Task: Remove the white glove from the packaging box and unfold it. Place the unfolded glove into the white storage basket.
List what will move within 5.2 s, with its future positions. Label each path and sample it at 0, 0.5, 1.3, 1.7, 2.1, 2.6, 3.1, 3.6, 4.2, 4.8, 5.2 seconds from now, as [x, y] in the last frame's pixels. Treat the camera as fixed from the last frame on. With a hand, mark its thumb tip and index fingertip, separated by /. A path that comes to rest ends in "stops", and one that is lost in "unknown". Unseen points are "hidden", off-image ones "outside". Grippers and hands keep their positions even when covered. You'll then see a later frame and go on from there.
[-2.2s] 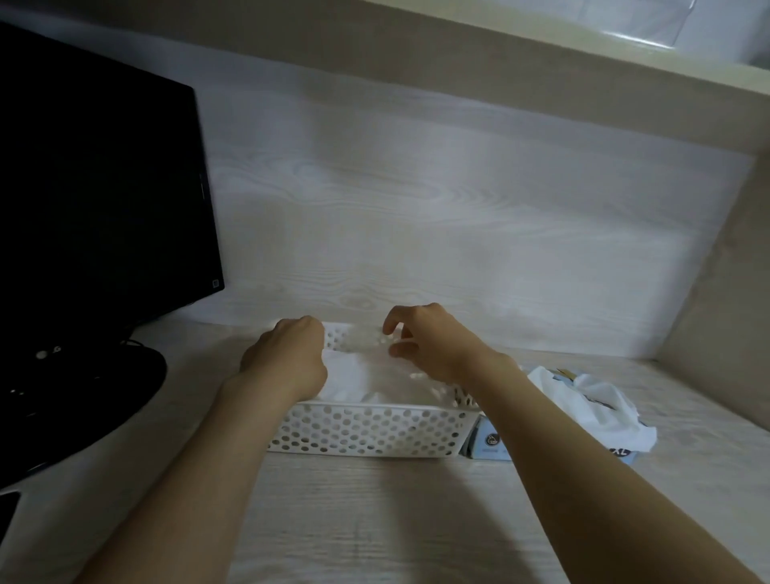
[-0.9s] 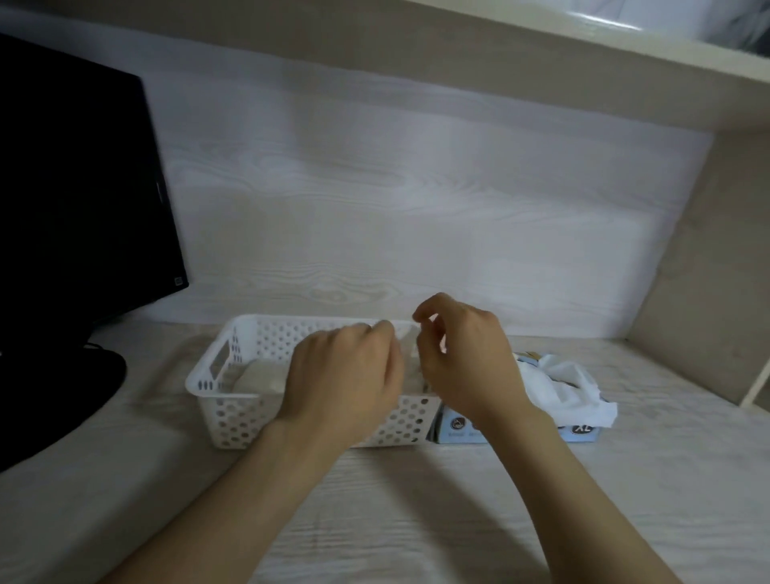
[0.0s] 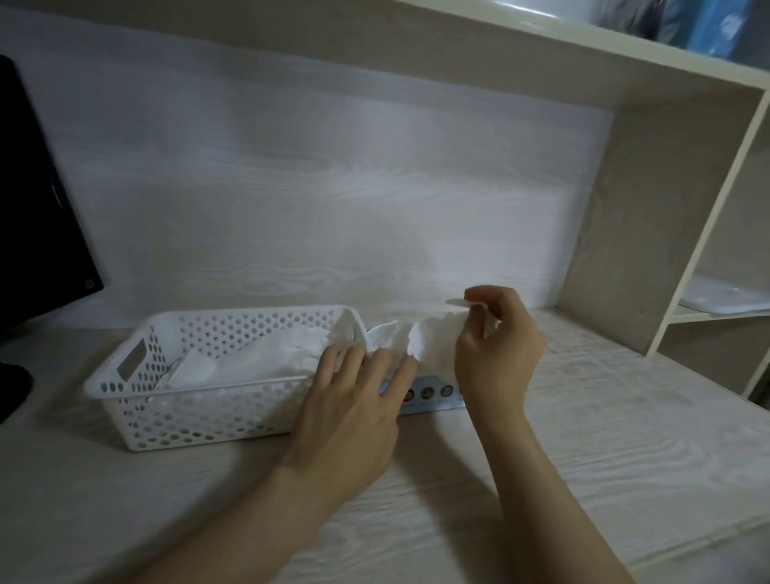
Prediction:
white disposable glove: [438, 341] [441, 320] [366, 353] [371, 383] [374, 379] [364, 371] [337, 377] [335, 365] [286, 344] [256, 356] [246, 359]
left hand: [380, 413]/[401, 364] [413, 389]/[401, 358] [357, 340]/[337, 258] [348, 335]/[353, 286] [335, 316]/[358, 323] [324, 303]/[337, 305] [307, 280]/[313, 307] [288, 271]/[290, 288] [206, 301]/[211, 324] [186, 356]/[186, 345] [209, 355]/[223, 357]
right hand: [486, 316]/[472, 293] [497, 298]/[486, 285] [385, 325]/[379, 322] [383, 321]/[375, 346] [382, 331]/[396, 322] [362, 337]/[382, 326] [366, 347]/[367, 338] [390, 326]/[375, 327] [328, 298]/[329, 309] [285, 324]/[293, 305] [269, 368]/[282, 344]

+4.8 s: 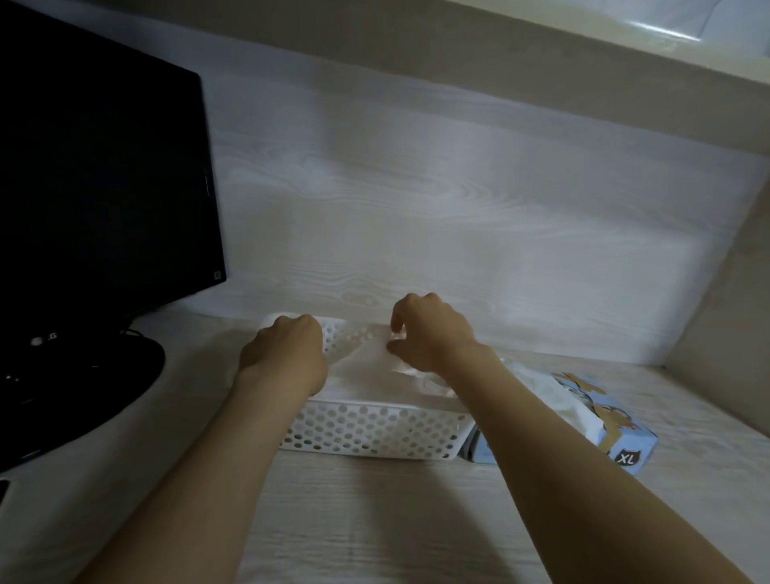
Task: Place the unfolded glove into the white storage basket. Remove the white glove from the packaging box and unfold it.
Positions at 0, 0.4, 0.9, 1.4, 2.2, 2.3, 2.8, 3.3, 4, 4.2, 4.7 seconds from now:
white disposable glove: [559, 402] [559, 402] [559, 402] [559, 402] [503, 387] [508, 376] [537, 364] [512, 368] [478, 394] [469, 403] [488, 411]
left hand: [302, 361]/[303, 351] [322, 364]/[332, 368] [353, 405]/[340, 356] [415, 335]/[407, 346] [488, 443]/[470, 424] [496, 437]/[479, 413] [490, 433]/[506, 412] [481, 341]/[474, 286] [494, 335]/[484, 335] [481, 335]/[481, 336] [465, 324]/[467, 325]
right hand: [391, 344]/[399, 326] [379, 388]/[388, 364] [375, 426]/[378, 401] [443, 338]/[428, 326] [514, 360]/[501, 367] [524, 343]/[510, 347] [584, 310]/[566, 305] [538, 310]/[527, 312] [444, 397]/[467, 354] [465, 373]/[469, 353] [507, 395]/[465, 330]

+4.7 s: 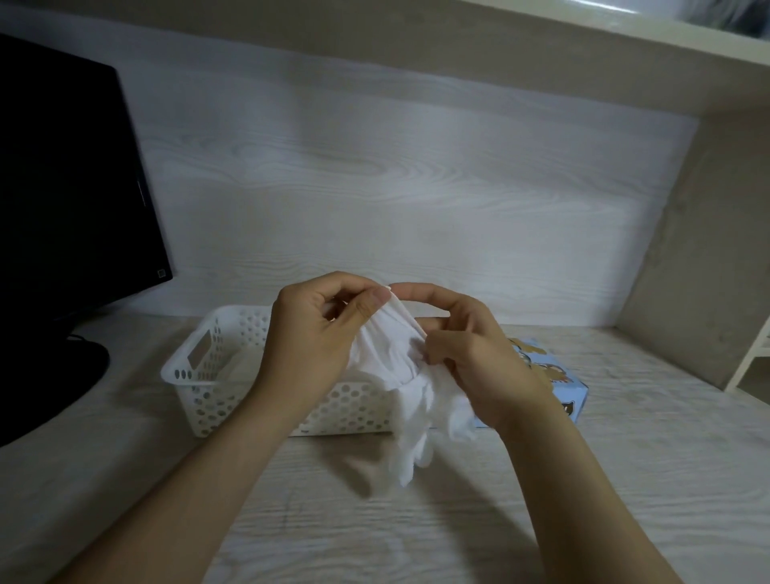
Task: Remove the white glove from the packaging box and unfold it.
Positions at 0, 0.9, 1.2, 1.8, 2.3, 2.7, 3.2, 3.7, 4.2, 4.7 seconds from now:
white disposable glove: [404, 373] [376, 357] [366, 355] [381, 359] [335, 350] [298, 343] [286, 348] [299, 351] [283, 352] [289, 356]
left hand: [381, 293]/[384, 294] [316, 269]/[319, 302] [314, 261]/[328, 287] [321, 267]/[337, 281] [264, 308]/[306, 307] [260, 331]/[268, 318] [230, 342]/[257, 330] [295, 390]/[310, 340] [295, 386]/[310, 343] [285, 387]/[306, 348]
right hand: [426, 357]/[385, 299] [431, 326]/[409, 332] [439, 318]/[419, 330] [436, 338]/[419, 327] [391, 304]/[401, 315] [349, 301]/[357, 313] [353, 322]/[362, 308] [379, 348]/[354, 342] [338, 379]/[324, 372] [355, 368]/[338, 395]

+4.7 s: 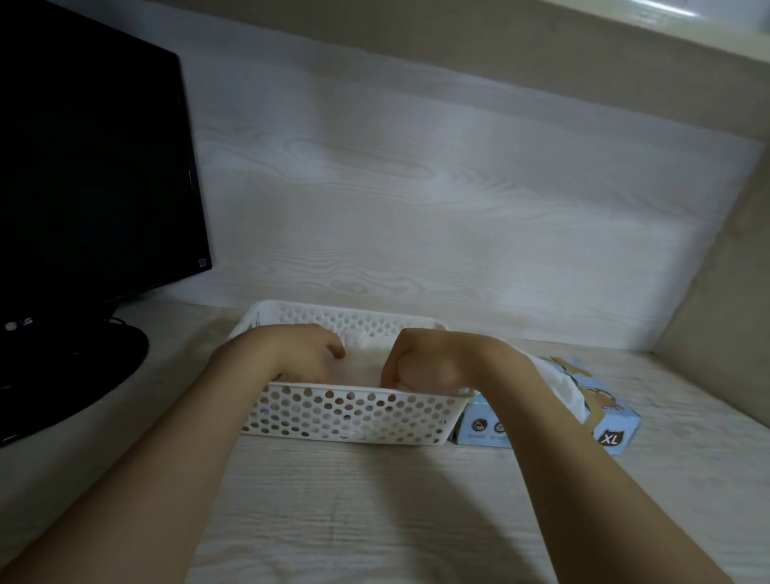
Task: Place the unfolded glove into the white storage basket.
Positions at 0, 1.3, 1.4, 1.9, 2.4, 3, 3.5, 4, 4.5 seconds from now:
white disposable glove: [361, 365] [395, 373] [395, 373] [395, 373] [395, 373] [395, 373] [395, 373] hidden hidden
white disposable glove: [558, 387] [512, 348] [515, 339] [483, 344] [478, 387] [479, 404] [471, 400] [448, 377] [452, 383]
left hand: [325, 390]/[344, 351] [470, 400]/[436, 411] [469, 399]/[441, 413] [476, 336]/[465, 295] [440, 321]/[453, 316] [427, 306]/[430, 309] [429, 301]/[432, 300] [399, 277]/[403, 285] [395, 279]/[391, 278]
right hand: [402, 377]/[384, 404] [543, 324]/[531, 341] [551, 321]/[538, 320] [504, 323]/[478, 303] [502, 333]/[497, 297] [446, 348]/[469, 350] [474, 366]/[470, 315] [495, 342]/[469, 327] [474, 336]/[482, 320]

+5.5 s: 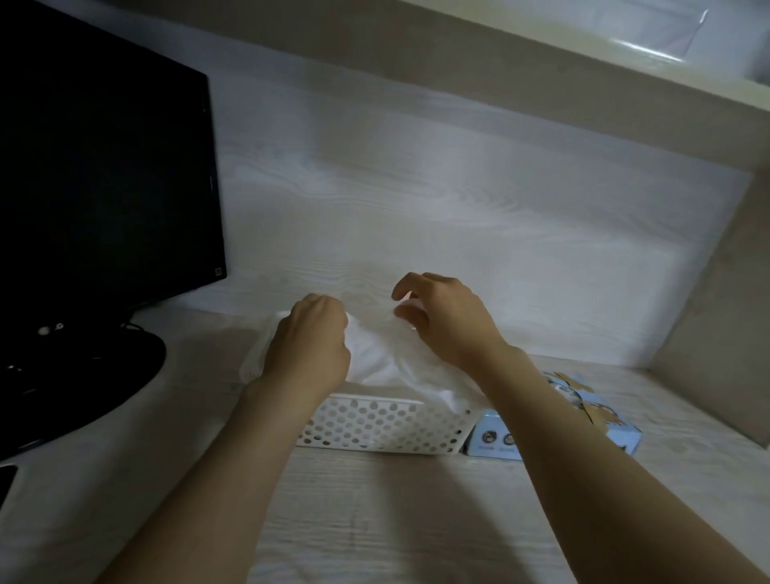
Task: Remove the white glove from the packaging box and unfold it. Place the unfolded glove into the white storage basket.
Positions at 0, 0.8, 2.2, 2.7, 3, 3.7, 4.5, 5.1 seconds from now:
white disposable glove: [387, 359] [365, 368] [414, 376] stops
white disposable glove: hidden hidden hidden hidden hidden [528, 368] [515, 370] [590, 351]
left hand: [323, 335]/[337, 330] [329, 362]/[348, 351] [489, 421]/[483, 397] [508, 418]/[484, 404] [496, 418]/[483, 409] [466, 416]/[474, 426] [470, 414]/[477, 425] [493, 414]/[486, 427]
right hand: [399, 305]/[397, 292] [386, 386]/[388, 369] [503, 377]/[534, 401] [508, 380]/[515, 395] [505, 371]/[508, 378] [577, 344]/[572, 347] [532, 355]/[528, 357] [668, 340]/[652, 339]

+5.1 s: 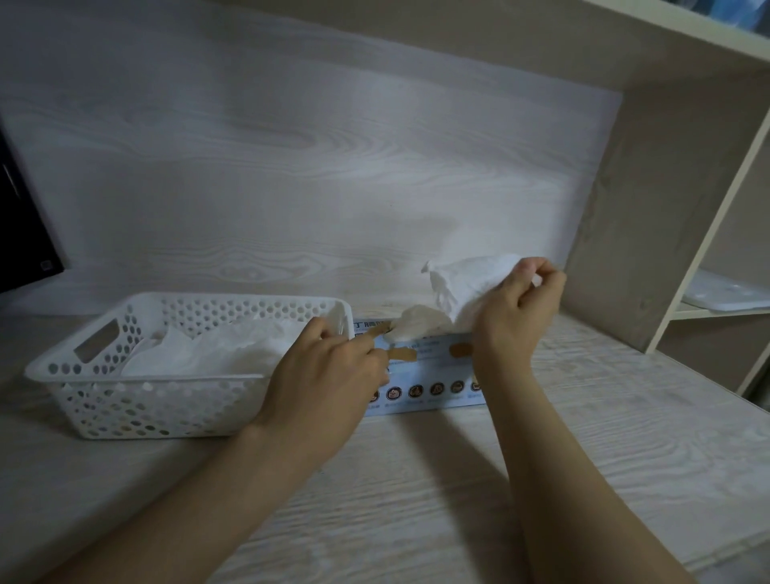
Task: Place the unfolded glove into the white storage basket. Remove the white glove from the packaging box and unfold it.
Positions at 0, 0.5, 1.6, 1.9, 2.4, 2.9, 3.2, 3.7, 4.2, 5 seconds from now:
white disposable glove: [467, 289] [410, 306] [332, 370] [315, 377] [328, 367] [307, 354] [299, 341] [301, 336] [286, 326] [246, 350]
left hand: [374, 371]/[361, 387] [367, 385]/[374, 374] [299, 287]/[298, 269] [305, 292]/[305, 268] [297, 268]/[306, 263] [253, 262]/[257, 249] [232, 257]/[235, 251] [221, 265]/[229, 259] [199, 259]/[222, 277] [161, 344]/[184, 333]
right hand: [534, 265]/[521, 267] [464, 251]/[459, 256] [387, 288]/[368, 312] [315, 315]/[330, 319] [338, 303]/[337, 295] [318, 310]/[337, 325] [344, 298]/[347, 327] [345, 292]/[347, 312] [292, 264]/[326, 276] [267, 321]/[270, 299]

